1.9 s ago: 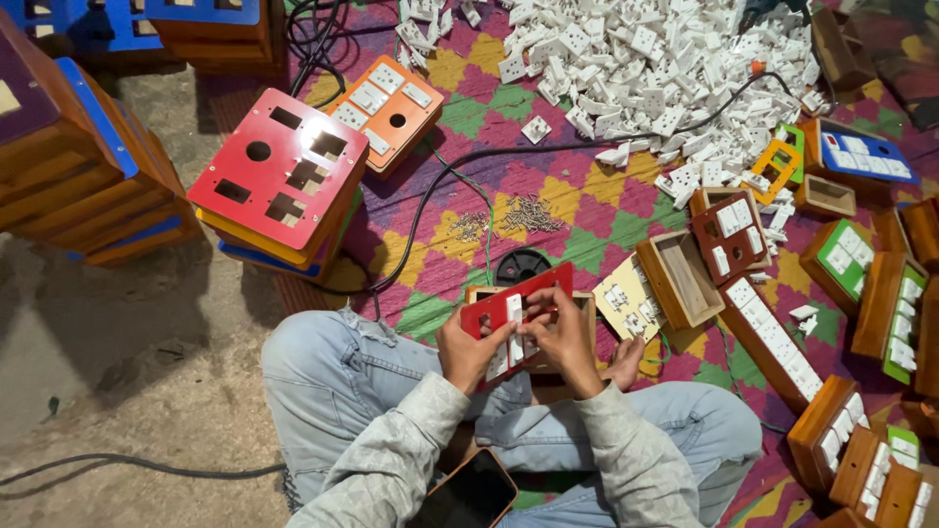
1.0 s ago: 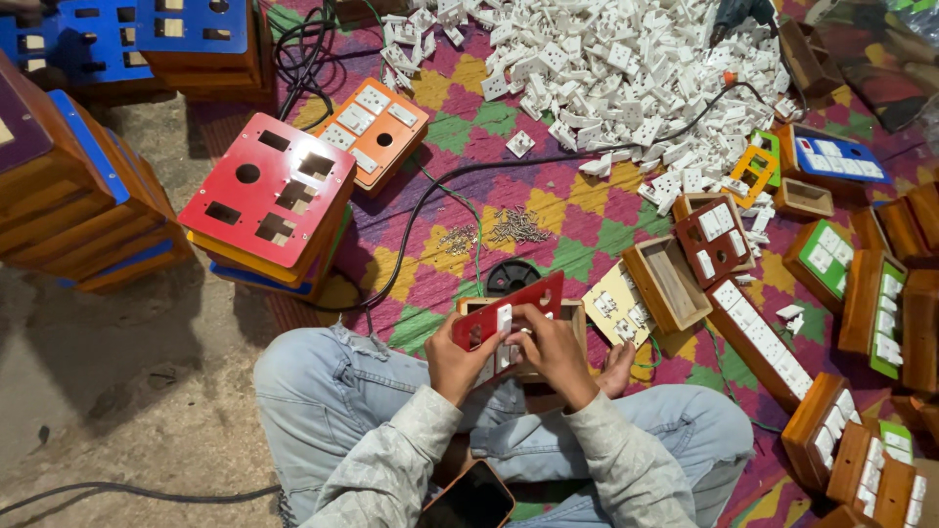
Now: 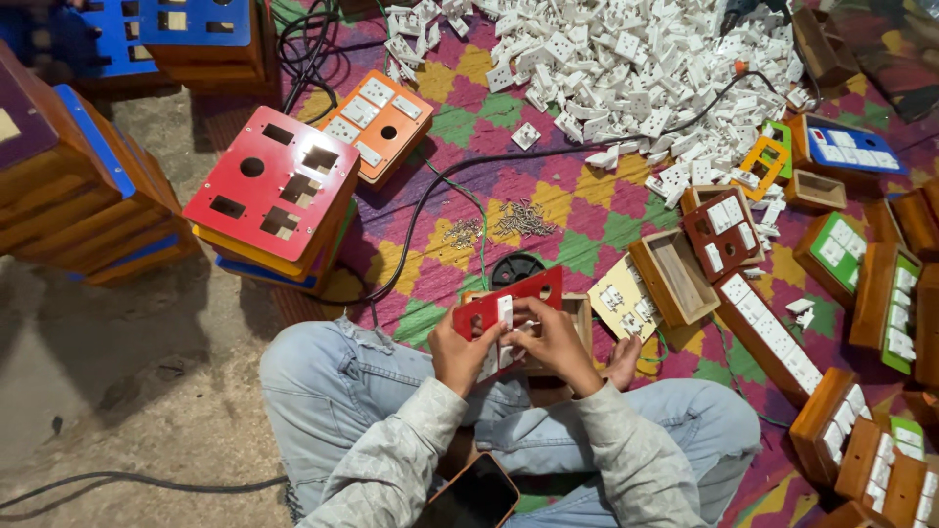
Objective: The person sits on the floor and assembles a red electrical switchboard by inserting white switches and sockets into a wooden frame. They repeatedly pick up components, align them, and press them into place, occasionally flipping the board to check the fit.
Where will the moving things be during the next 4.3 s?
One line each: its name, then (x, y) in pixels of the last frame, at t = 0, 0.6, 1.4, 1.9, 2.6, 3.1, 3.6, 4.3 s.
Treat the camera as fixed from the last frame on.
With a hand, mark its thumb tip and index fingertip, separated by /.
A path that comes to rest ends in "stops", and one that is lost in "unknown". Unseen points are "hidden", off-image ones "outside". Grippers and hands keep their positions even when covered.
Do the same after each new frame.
red switchboard faceplate with white switches and sockets: (508, 317) (517, 319) (495, 312) (497, 311) (506, 309) (501, 309) (494, 309) (521, 299)
left hand: (503, 323)/(480, 305) (509, 320)/(489, 311) (486, 312)/(463, 318) (488, 312)/(465, 317) (498, 316)/(476, 309) (493, 313)/(470, 305) (485, 313)/(463, 315) (501, 336)/(489, 342)
right hand: (506, 335)/(510, 308) (514, 331)/(520, 317) (496, 330)/(499, 320) (498, 323)/(505, 318) (508, 330)/(514, 323) (505, 325)/(510, 309) (491, 331)/(497, 325) (519, 328)/(511, 338)

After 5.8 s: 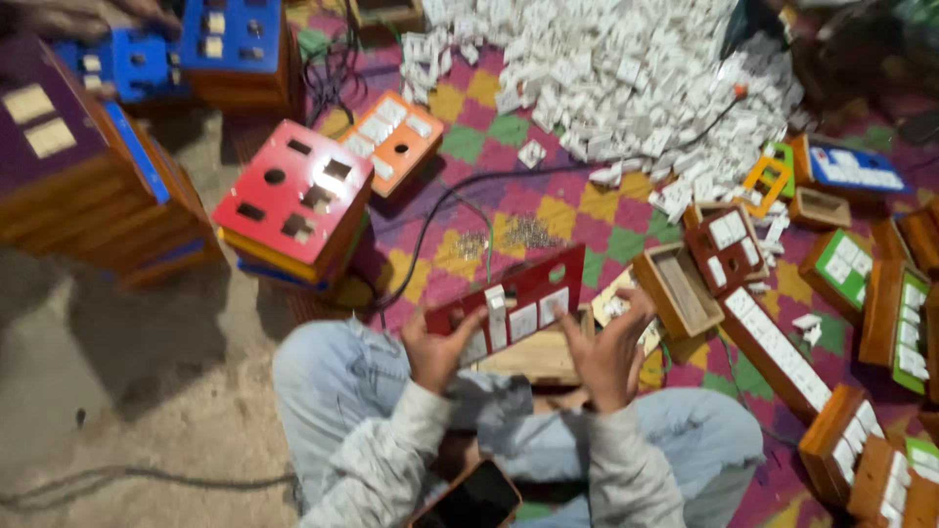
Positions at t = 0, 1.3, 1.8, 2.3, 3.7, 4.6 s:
red switchboard faceplate with white switches and sockets: (508, 307) (524, 307) (504, 314) (542, 368) (533, 372) (501, 321)
left hand: (480, 314)/(460, 312) (492, 359)/(497, 302) (474, 319)/(457, 297) (516, 350)/(511, 346) (508, 347)/(501, 356) (462, 314)/(471, 330)
right hand: (563, 313)/(617, 297) (604, 304)/(582, 317) (588, 310)/(565, 315) (513, 299)/(526, 295) (506, 320)/(523, 320) (502, 333)/(507, 320)

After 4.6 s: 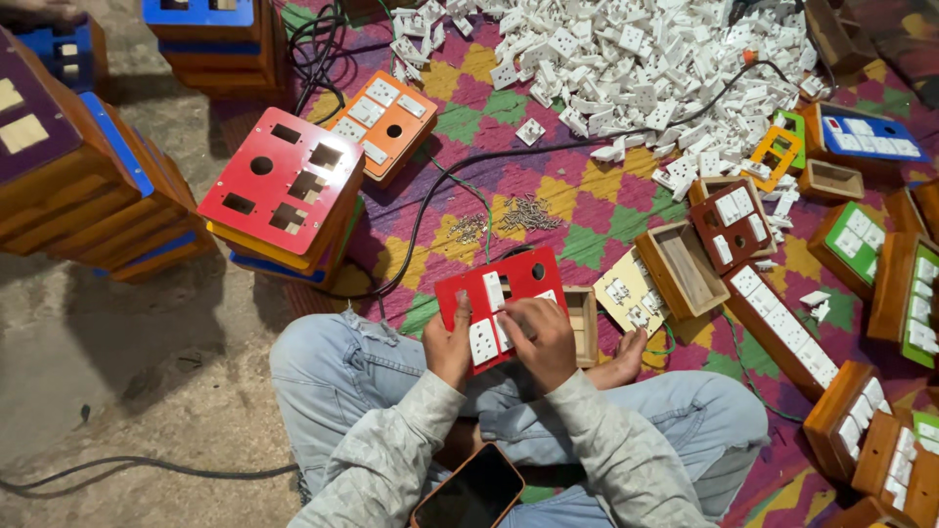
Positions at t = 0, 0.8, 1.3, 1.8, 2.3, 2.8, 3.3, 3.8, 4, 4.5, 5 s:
red switchboard faceplate with white switches and sockets: (502, 305) (501, 297) (499, 291) (495, 291) (512, 304) (515, 301) (494, 291) (529, 284) (523, 308) (521, 371) (563, 400)
left hand: (463, 299)/(472, 314) (478, 311)/(472, 309) (477, 310)/(472, 307) (471, 308)/(469, 310) (497, 317)/(491, 307) (503, 323)/(495, 309) (442, 294)/(457, 297) (504, 341)/(440, 267) (489, 380)/(431, 240) (477, 418)/(548, 363) (529, 424)/(582, 380)
right hand: (503, 318)/(507, 305) (508, 308)/(512, 303) (505, 307)/(510, 300) (504, 304)/(510, 300) (518, 314)/(525, 293) (524, 316)/(520, 302) (566, 281)/(592, 266) (611, 272)/(596, 271) (593, 271)/(574, 270) (514, 329)/(486, 340) (528, 353)/(494, 375)

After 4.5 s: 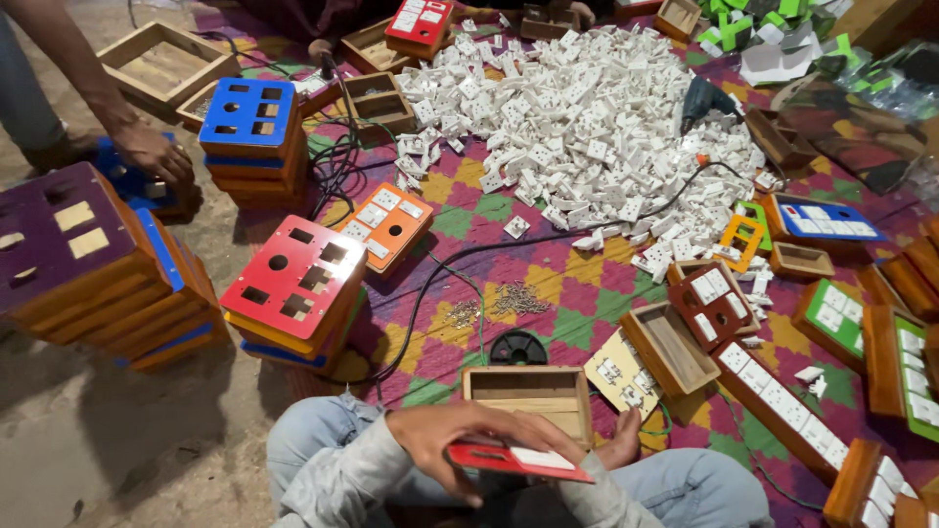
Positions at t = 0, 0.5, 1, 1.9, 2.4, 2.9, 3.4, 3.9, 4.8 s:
red switchboard faceplate with white switches and sockets: (519, 461) (566, 492) (489, 411) (480, 414) (482, 405) (480, 408) (484, 408) (498, 406) (522, 392)
left hand: (471, 509)/(541, 447) (527, 518)/(581, 467) (424, 390)/(467, 367) (415, 394)/(470, 369) (425, 377)/(471, 360) (419, 376)/(468, 356) (423, 377)/(473, 358) (435, 384)/(494, 386) (487, 393)/(495, 383)
right hand: (514, 417)/(486, 430) (529, 443)/(495, 467) (567, 414)/(539, 420) (553, 427)/(536, 451) (557, 420)/(534, 443) (556, 430)/(537, 449) (560, 426)/(542, 450) (575, 424)/(561, 448) (591, 424)/(598, 411)

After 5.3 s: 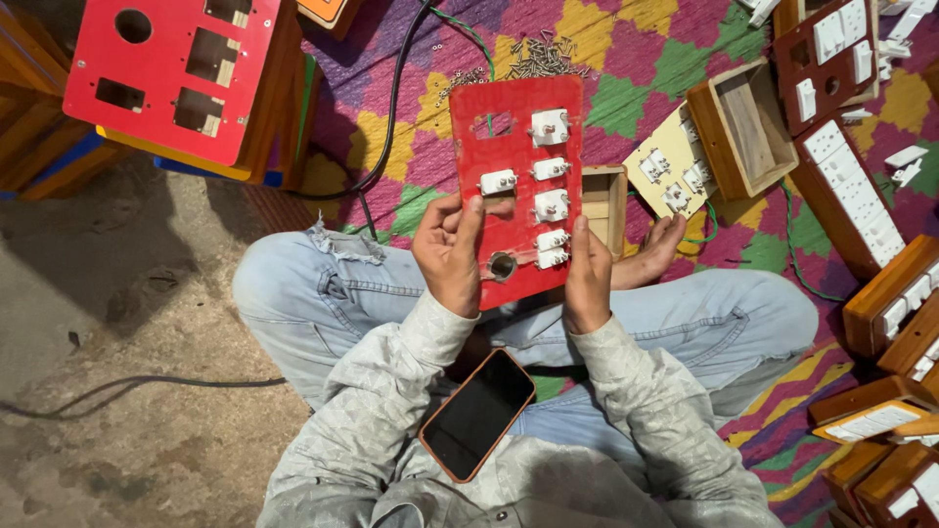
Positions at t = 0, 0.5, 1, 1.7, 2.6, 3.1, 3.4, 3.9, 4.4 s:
red switchboard faceplate with white switches and sockets: (516, 191) (510, 195) (507, 195) (512, 190) (520, 186) (517, 185) (519, 185) (510, 200) (487, 211)
left hand: (475, 204)/(476, 196) (462, 192)/(484, 184) (458, 194)/(487, 190) (459, 184)/(492, 177) (465, 183)/(504, 177) (465, 187)/(501, 180) (464, 186)/(502, 177) (485, 200)/(499, 185) (473, 203)/(483, 183)
right hand: (585, 223)/(554, 219) (581, 224)/(564, 242) (577, 223)/(556, 233) (573, 215)/(559, 227) (580, 214)/(566, 225) (579, 214)/(565, 221) (581, 216)/(567, 224) (574, 223)/(556, 237) (557, 230)/(545, 248)

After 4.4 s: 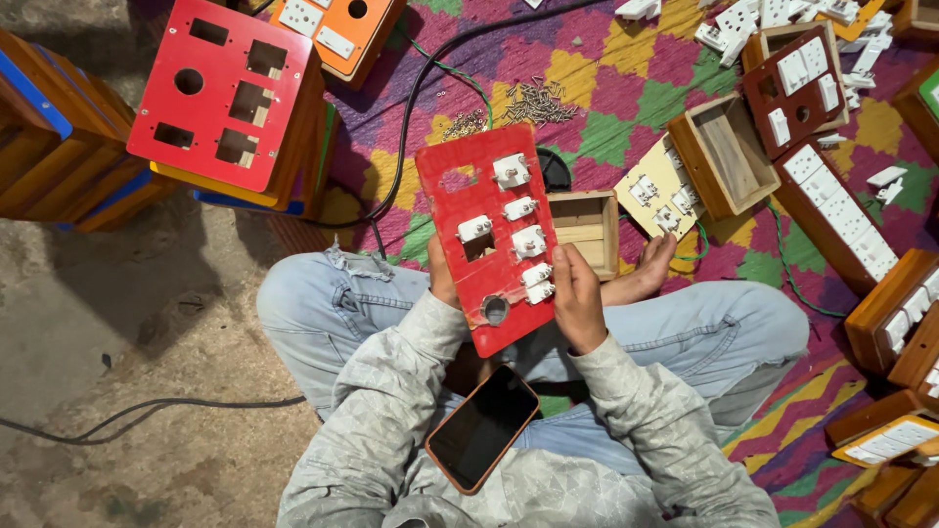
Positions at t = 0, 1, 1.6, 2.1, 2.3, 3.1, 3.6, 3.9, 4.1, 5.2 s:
red switchboard faceplate with white switches and sockets: (491, 236) (502, 219) (496, 218) (485, 220) (499, 202) (553, 216) (531, 205) (504, 208) (505, 203) (527, 224)
left hand: (478, 229)/(487, 211) (479, 216)/(488, 218) (459, 220)/(473, 214) (456, 217)/(469, 217) (484, 231)/(482, 210) (555, 290)/(514, 194) (490, 236)/(476, 203) (511, 243)/(498, 208) (518, 244)/(501, 206) (528, 258)/(526, 240)
right hand: (558, 251)/(548, 270) (571, 243)/(565, 255) (563, 244)/(551, 254) (556, 228)/(580, 206) (564, 236)/(564, 202) (615, 242)/(636, 213) (597, 247)/(631, 211) (559, 266)/(574, 223) (573, 253)/(593, 206) (539, 275)/(587, 212)

